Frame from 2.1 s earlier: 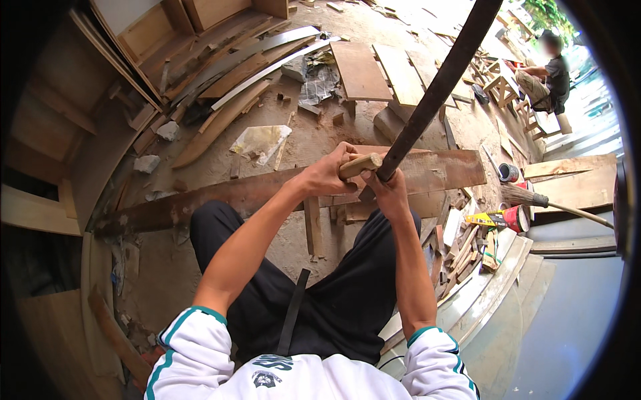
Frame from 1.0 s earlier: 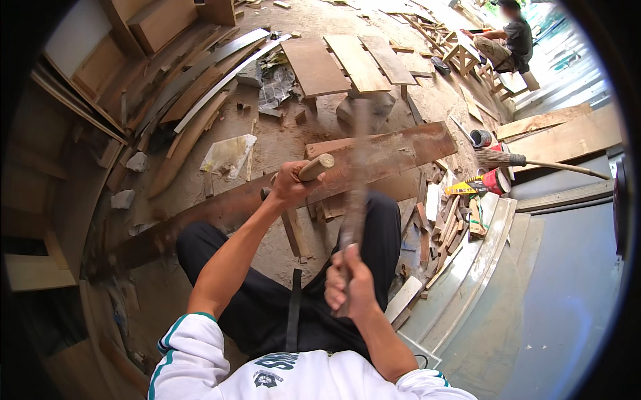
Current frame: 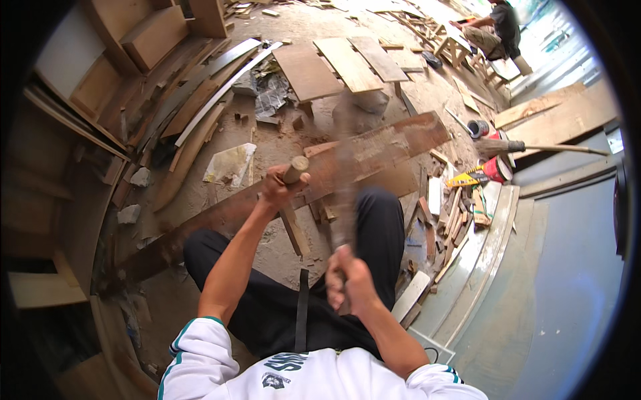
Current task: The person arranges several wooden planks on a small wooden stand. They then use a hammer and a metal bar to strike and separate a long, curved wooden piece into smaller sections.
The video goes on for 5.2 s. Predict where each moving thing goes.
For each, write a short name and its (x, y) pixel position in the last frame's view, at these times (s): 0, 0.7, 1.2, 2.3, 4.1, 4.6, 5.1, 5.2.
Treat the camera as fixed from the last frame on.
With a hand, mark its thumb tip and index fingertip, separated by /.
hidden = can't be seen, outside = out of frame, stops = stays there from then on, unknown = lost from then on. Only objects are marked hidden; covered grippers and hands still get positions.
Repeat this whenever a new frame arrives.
claw hammer with wooden handle: (290, 175) (190, 223) (230, 231) (311, 193) (353, 254) (392, 206) (394, 190) (395, 187)
long dark narrow bar: (344, 200) (348, 165) (349, 158) (464, 251) hidden hidden hidden hidden
long reddish-brown plank: (265, 195) (265, 195) (265, 195) (265, 195) (265, 195) (265, 195) (315, 170) (312, 170)
left hand: (309, 174)/(298, 183) (182, 206)/(184, 221) (214, 214)/(217, 232) (311, 168)/(304, 183) (371, 265)/(374, 246) (319, 180)/(304, 162) (285, 168)/(269, 171) (283, 168)/(267, 172)
right hand: (347, 244)/(336, 267) (340, 216)/(337, 232) (310, 221)/(311, 213) (451, 254)/(452, 260) (374, 275)/(379, 269) (400, 222)/(415, 221) (404, 199)/(416, 200) (407, 198)/(419, 200)

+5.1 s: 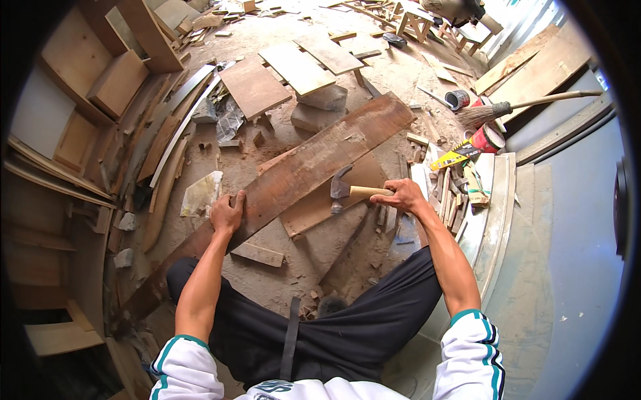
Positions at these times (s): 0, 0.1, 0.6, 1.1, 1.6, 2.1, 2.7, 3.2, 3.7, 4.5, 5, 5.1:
claw hammer with wooden handle: (361, 191) (362, 188) (367, 188) (368, 187) (360, 194) (333, 227) (350, 244) (358, 273) (439, 232) (379, 200) (384, 190) (385, 191)
long reddish-brown plank: (275, 188) (272, 189) (271, 193) (269, 200) (265, 202) (259, 202) (274, 187) (274, 187) (274, 187) (237, 213) (226, 189) (226, 187)
left hand: (243, 193)/(232, 199) (241, 193)/(230, 199) (230, 207)/(217, 212) (236, 205)/(225, 216) (235, 204)/(224, 209) (238, 204)/(225, 215) (319, 210)/(323, 206) (372, 202)/(369, 209) (432, 234)/(427, 226) (237, 232)/(229, 214) (212, 200)/(205, 190) (211, 198)/(203, 189)
right hand: (373, 200)/(391, 197) (376, 197)/(393, 196) (371, 200)/(392, 202) (371, 196)/(396, 206) (358, 202)/(381, 218) (327, 241)/(344, 255) (354, 260)/(380, 258) (366, 281)/(392, 280) (433, 249)/(433, 263) (383, 225)/(389, 240) (386, 215)/(384, 234) (386, 215)/(383, 233)

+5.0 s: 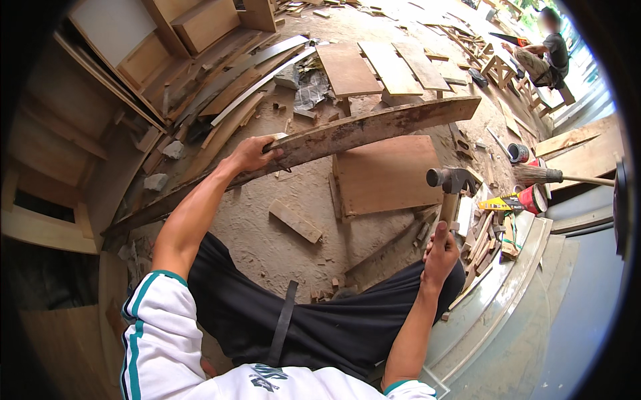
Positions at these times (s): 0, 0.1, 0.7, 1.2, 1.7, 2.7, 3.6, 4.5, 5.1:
claw hammer with wooden handle: (449, 202) (449, 203) (436, 201) (431, 200) (403, 190) (399, 186) (365, 195) (450, 238) (419, 244)
long reddish-brown plank: (295, 150) (296, 149) (289, 146) (290, 146) (286, 150) (281, 154) (281, 154) (281, 154) (299, 144)
bent nail: (285, 167) (285, 167) (285, 167) (285, 167) (286, 170) (290, 178) (321, 203) hidden hidden
left hand: (282, 153)/(276, 143) (281, 152)/(275, 142) (277, 163)/(279, 127) (276, 163)/(281, 123) (279, 171)/(277, 162) (287, 188)/(284, 186) (317, 213)/(315, 218) (380, 229)/(380, 219) (290, 154)/(286, 142)
right hand: (444, 224)/(434, 242) (444, 224)/(433, 241) (435, 224)/(427, 245) (429, 223)/(422, 242) (407, 212)/(408, 230) (401, 207)/(406, 228) (371, 216)/(379, 231) (424, 247)/(427, 252) (405, 262)/(408, 272)

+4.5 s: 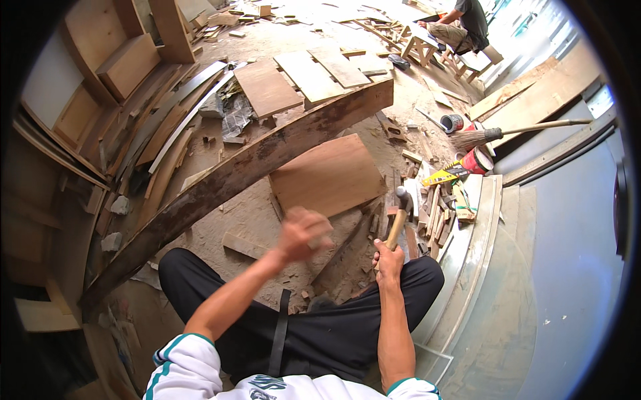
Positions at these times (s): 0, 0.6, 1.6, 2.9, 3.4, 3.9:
claw hammer with wooden handle: (397, 225) (370, 239) (317, 250) (326, 247) (336, 258) (336, 258)
long reddish-brown plank: (240, 170) (233, 174) (235, 213) (226, 221) (244, 209) (242, 217)
short wooden block: (246, 246) (246, 246) (246, 246) (246, 246) (253, 253) (418, 246)
left hand: (327, 236)/(324, 227) (225, 187)/(219, 176) (256, 206)/(237, 189) (257, 204)/(242, 188) (255, 203)/(240, 189) (256, 197)/(241, 188)
right hand: (376, 240)/(380, 243) (362, 257)/(369, 266) (326, 267)/(332, 263) (339, 255)/(347, 250) (276, 272)/(280, 257) (420, 270)/(436, 261)

